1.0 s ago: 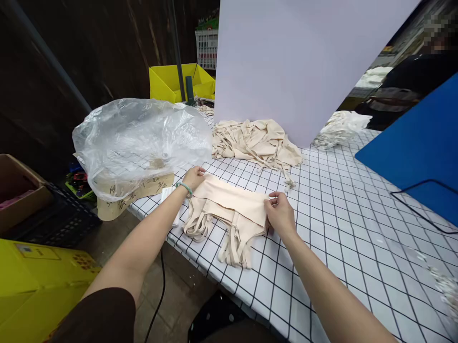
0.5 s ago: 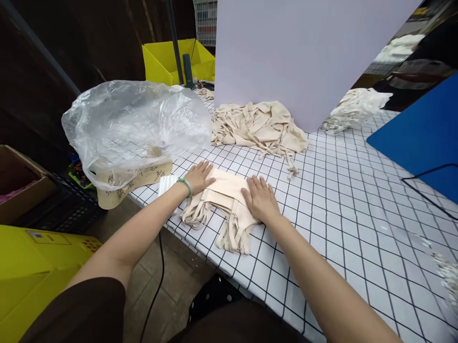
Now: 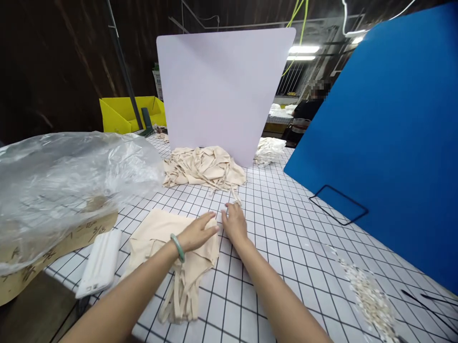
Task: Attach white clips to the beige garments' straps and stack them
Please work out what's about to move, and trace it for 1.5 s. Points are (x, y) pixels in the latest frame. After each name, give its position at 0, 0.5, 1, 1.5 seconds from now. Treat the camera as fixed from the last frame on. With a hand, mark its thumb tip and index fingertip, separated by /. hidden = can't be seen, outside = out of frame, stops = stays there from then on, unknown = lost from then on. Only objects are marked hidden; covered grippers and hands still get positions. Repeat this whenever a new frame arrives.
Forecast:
left hand: (218, 227)/(217, 213) (235, 186)/(238, 181) (240, 187)/(245, 186) (303, 210)/(287, 224)
right hand: (223, 211)/(224, 205) (244, 208)/(242, 211) (255, 220)/(250, 217) (261, 236)/(265, 217)

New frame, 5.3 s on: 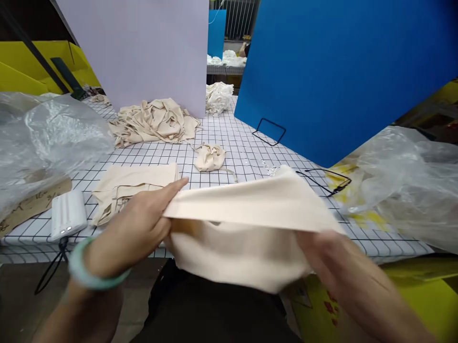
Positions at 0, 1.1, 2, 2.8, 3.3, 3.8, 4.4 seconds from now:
beige strapped garment: (247, 224) (227, 209) (228, 214) (231, 211) (227, 211) (230, 210) (228, 207)
left hand: (167, 207)/(190, 179) (191, 218)/(201, 204) (193, 188)/(189, 190) (200, 194)/(204, 189) (251, 245)/(262, 242) (259, 253)/(270, 247) (262, 251)/(270, 250)
right hand: (304, 233)/(265, 209) (242, 221)/(245, 227) (259, 198)/(262, 198) (269, 214)/(271, 221) (265, 261)/(260, 257) (311, 286)/(295, 283) (296, 201)/(282, 202)

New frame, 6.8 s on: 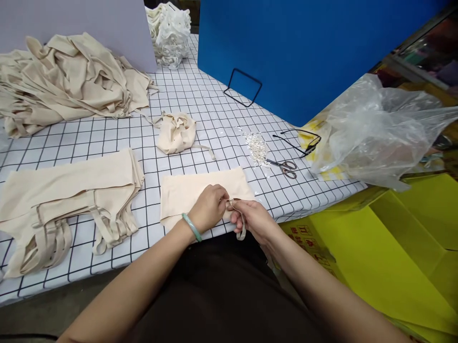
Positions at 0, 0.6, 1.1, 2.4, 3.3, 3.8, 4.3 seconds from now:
beige strapped garment: (197, 193) (203, 193) (214, 210) (202, 217) (207, 197) stops
left hand: (222, 197)/(229, 200) (236, 198)/(238, 181) (165, 247)/(182, 241) (178, 236)/(178, 236) (189, 205)/(191, 211) stops
right hand: (229, 201)/(231, 209) (254, 248)/(253, 239) (183, 246)/(171, 248) (179, 243)/(184, 258) (197, 206)/(194, 215) (193, 202)/(194, 212) (189, 205)/(191, 215)

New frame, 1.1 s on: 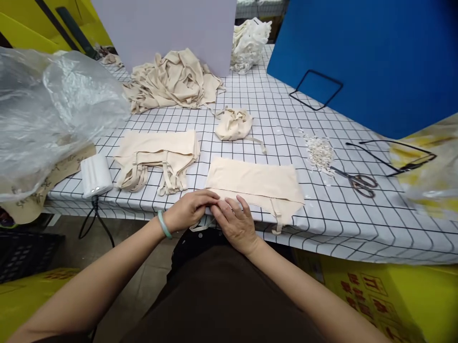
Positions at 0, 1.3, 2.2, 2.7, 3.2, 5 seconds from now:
beige strapped garment: (255, 189) (247, 180) (251, 176) (249, 173) (249, 173) (241, 172)
left hand: (206, 203)/(220, 204) (223, 188)/(222, 191) (232, 180)/(233, 185) (231, 179)/(232, 183) (232, 180)/(233, 185) (149, 145)/(151, 137)
right hand: (218, 211)/(209, 208) (223, 194)/(222, 212) (239, 182)/(235, 188) (238, 176)/(235, 186) (233, 178)/(232, 187) unknown

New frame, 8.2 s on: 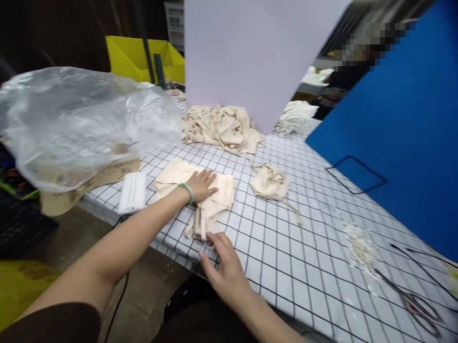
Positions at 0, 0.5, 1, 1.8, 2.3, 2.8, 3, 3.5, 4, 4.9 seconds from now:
beige strapped garment: (270, 182) (271, 203) (344, 302) (272, 248) (297, 250) (395, 237) (340, 243) (278, 232) (290, 240) outside
left hand: (218, 189)/(216, 175) (251, 202)/(266, 193) (334, 275)/(321, 271) (267, 210)/(271, 214) (361, 216)/(372, 226) (351, 243)/(371, 238) (321, 224)/(350, 228) (242, 214)/(258, 205) (244, 230)/(256, 215) (249, 292)/(261, 270)
right hand: (208, 250)/(208, 235) (282, 227)/(276, 228) (367, 235)/(356, 235) (314, 235)/(303, 229) (306, 217)/(295, 213) (374, 263)/(346, 234) (371, 283)/(338, 263) (300, 245)/(293, 247) (367, 270)/(337, 255) outside

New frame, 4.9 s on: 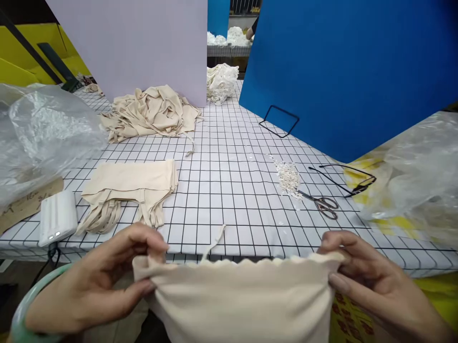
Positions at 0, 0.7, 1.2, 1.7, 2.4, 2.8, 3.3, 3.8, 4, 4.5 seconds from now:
beige strapped garment: (240, 297) (229, 204) (229, 207) (228, 205) (225, 203) (226, 204) (224, 203) (225, 201) (225, 200) (222, 197)
left hand: (150, 268)/(157, 244) (236, 232)/(245, 227) (267, 252)/(271, 253) (268, 249)/(269, 253) (266, 248)/(272, 252) (267, 248)/(269, 253) (266, 228)/(262, 221) (241, 218)/(248, 220) (235, 212)/(240, 217) (236, 206)/(238, 211)
right hand: (322, 267)/(320, 248) (263, 268)/(260, 261) (303, 291)/(290, 282) (291, 202)/(285, 202) (265, 235)/(264, 241) (291, 208)/(281, 215) (263, 229)/(262, 244) (261, 229)/(257, 243) (250, 220)/(248, 229) (243, 210)/(240, 214)

